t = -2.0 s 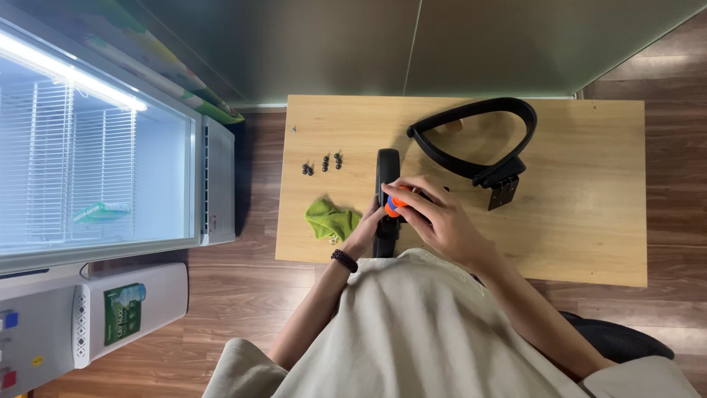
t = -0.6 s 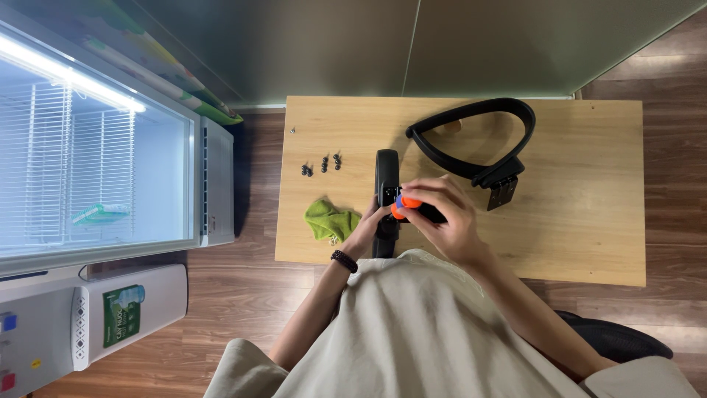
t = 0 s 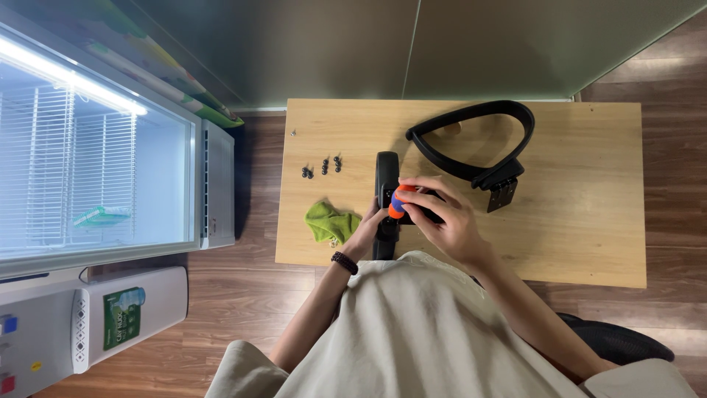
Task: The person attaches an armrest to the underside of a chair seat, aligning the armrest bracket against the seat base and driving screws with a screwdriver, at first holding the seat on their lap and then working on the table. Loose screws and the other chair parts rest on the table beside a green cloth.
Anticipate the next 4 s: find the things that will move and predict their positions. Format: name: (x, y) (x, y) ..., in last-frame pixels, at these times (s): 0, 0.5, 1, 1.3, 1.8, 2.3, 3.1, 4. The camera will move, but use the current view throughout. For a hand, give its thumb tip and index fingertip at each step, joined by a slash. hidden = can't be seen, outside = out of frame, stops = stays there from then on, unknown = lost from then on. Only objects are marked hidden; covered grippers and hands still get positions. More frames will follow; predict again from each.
left hand: (387, 207)/(392, 194) (388, 205)/(393, 195) (381, 194)/(390, 187) (388, 199)/(393, 189) stops
right hand: (404, 205)/(400, 191) (396, 206)/(401, 194) (398, 204)/(397, 182) (387, 204)/(393, 180) (393, 206)/(392, 181) (395, 205)/(395, 170) (402, 209)/(385, 190) (390, 206)/(395, 172)

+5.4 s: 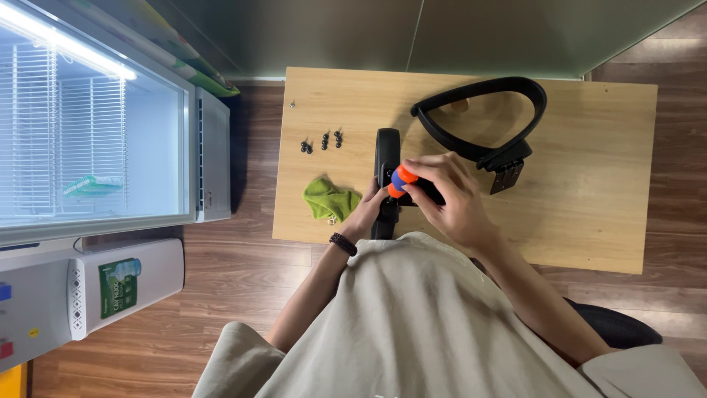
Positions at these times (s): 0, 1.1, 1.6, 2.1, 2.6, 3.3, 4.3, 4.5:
orange and blue screwdriver: (400, 180) (406, 184) (402, 190) (402, 204) (406, 191) (398, 188) (407, 186) (409, 188)
right hand: (407, 186)/(409, 163) (401, 191)/(420, 171) (400, 199)/(418, 183) (407, 226)/(395, 200) (406, 208)/(392, 187) (398, 201)/(393, 176) (413, 196)/(406, 168) (406, 199)/(412, 172)

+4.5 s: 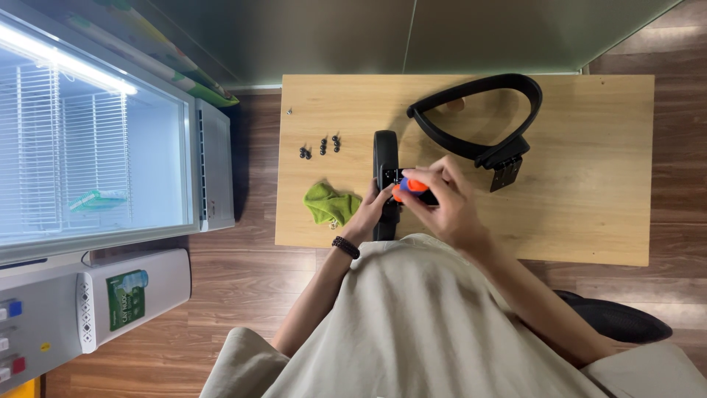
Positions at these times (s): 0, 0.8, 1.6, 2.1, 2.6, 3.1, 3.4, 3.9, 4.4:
right hand: (404, 198)/(409, 171) (400, 193)/(394, 168) (396, 190)/(405, 158) (404, 192)/(412, 168) (396, 194)/(395, 164) (404, 201)/(388, 173) (400, 188)/(406, 165) (403, 203)/(393, 173) (408, 206)/(388, 174)

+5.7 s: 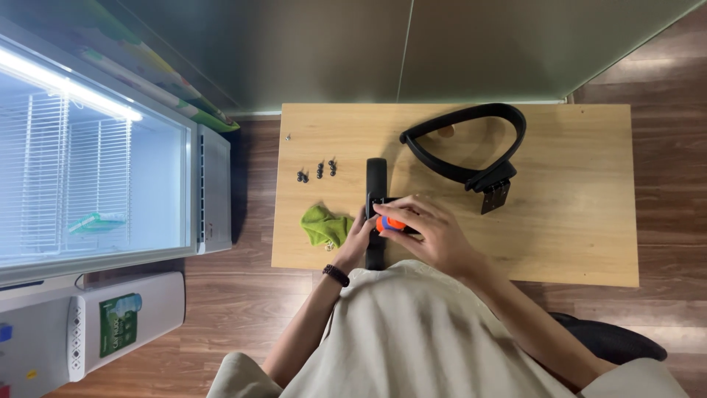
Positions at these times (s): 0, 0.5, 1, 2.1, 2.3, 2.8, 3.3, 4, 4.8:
orange and blue screwdriver: (386, 223) (389, 218) (386, 213) (369, 217) (370, 217) (375, 209) (379, 207) (379, 206) (369, 208)
black loop armrest with metal bracket: (376, 206) (389, 200) (385, 206) (378, 208) (380, 208) (383, 205) (383, 203) (383, 201) (378, 206)
left hand: (374, 218)/(376, 203) (382, 222)/(384, 201) (380, 216)/(389, 204) (374, 216)/(384, 203) (376, 218)/(386, 206) (376, 217)/(380, 203) (379, 217)/(386, 204) (383, 219)/(390, 207) (375, 212)/(390, 214)
right hand: (384, 236)/(378, 206) (375, 226)/(375, 201) (367, 217)/(377, 188) (359, 225)/(362, 195) (359, 225)/(364, 196) (360, 217)/(373, 182) (368, 214)/(381, 190) (372, 210)/(382, 185) (373, 214)/(374, 195)

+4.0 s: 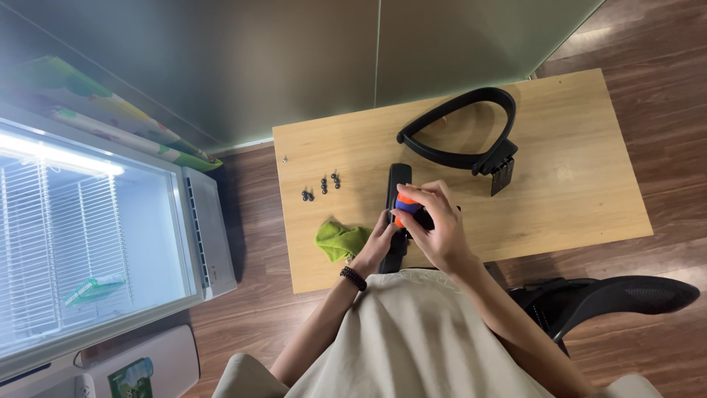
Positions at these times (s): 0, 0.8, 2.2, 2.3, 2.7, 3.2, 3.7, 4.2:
orange and blue screwdriver: (404, 207) (399, 210) (398, 217) (395, 222) (400, 221) (396, 216) (397, 226) (400, 219)
right hand: (398, 213)/(403, 186) (403, 215)/(402, 196) (405, 223)/(402, 205) (401, 230)/(396, 209) (412, 227)/(399, 212) (405, 223)/(393, 206) (405, 231)/(393, 217) (399, 224)/(399, 207)

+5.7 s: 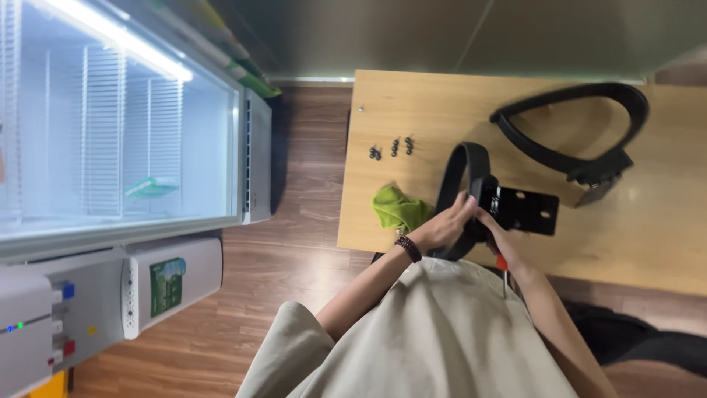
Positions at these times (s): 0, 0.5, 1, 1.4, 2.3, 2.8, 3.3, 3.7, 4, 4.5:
orange and blue screwdriver: (503, 264) (507, 244) (498, 221) (470, 194) (413, 137) (419, 152) (423, 134) (416, 101) (416, 93) (416, 94)
black loop armrest with metal bracket: (475, 199) (474, 191) (469, 189) (451, 180) (406, 120) (417, 133) (423, 116) (418, 91) (417, 84) (421, 81)
black padded chair seat: (348, 124) (348, 124) (348, 124) (348, 124) (291, 81) (296, 76) (312, 78) (323, 88) (324, 87) (315, 78)
left hand: (471, 202)/(467, 193) (411, 195)/(409, 175) (401, 185)/(397, 166) (344, 155)/(344, 142) (342, 138)/(320, 131) (348, 141)/(318, 117) (346, 138)/(321, 125) (349, 142)/(326, 133) (352, 143)/(328, 130) (335, 133)/(318, 124)
right hand: (474, 214)/(483, 237) (480, 200)/(487, 207) (452, 203)/(461, 197) (431, 194)/(445, 157) (388, 141)/(409, 110) (400, 152)/(423, 121) (403, 133)/(432, 102) (396, 104)/(424, 75) (393, 97)/(424, 71) (395, 96)/(426, 68)

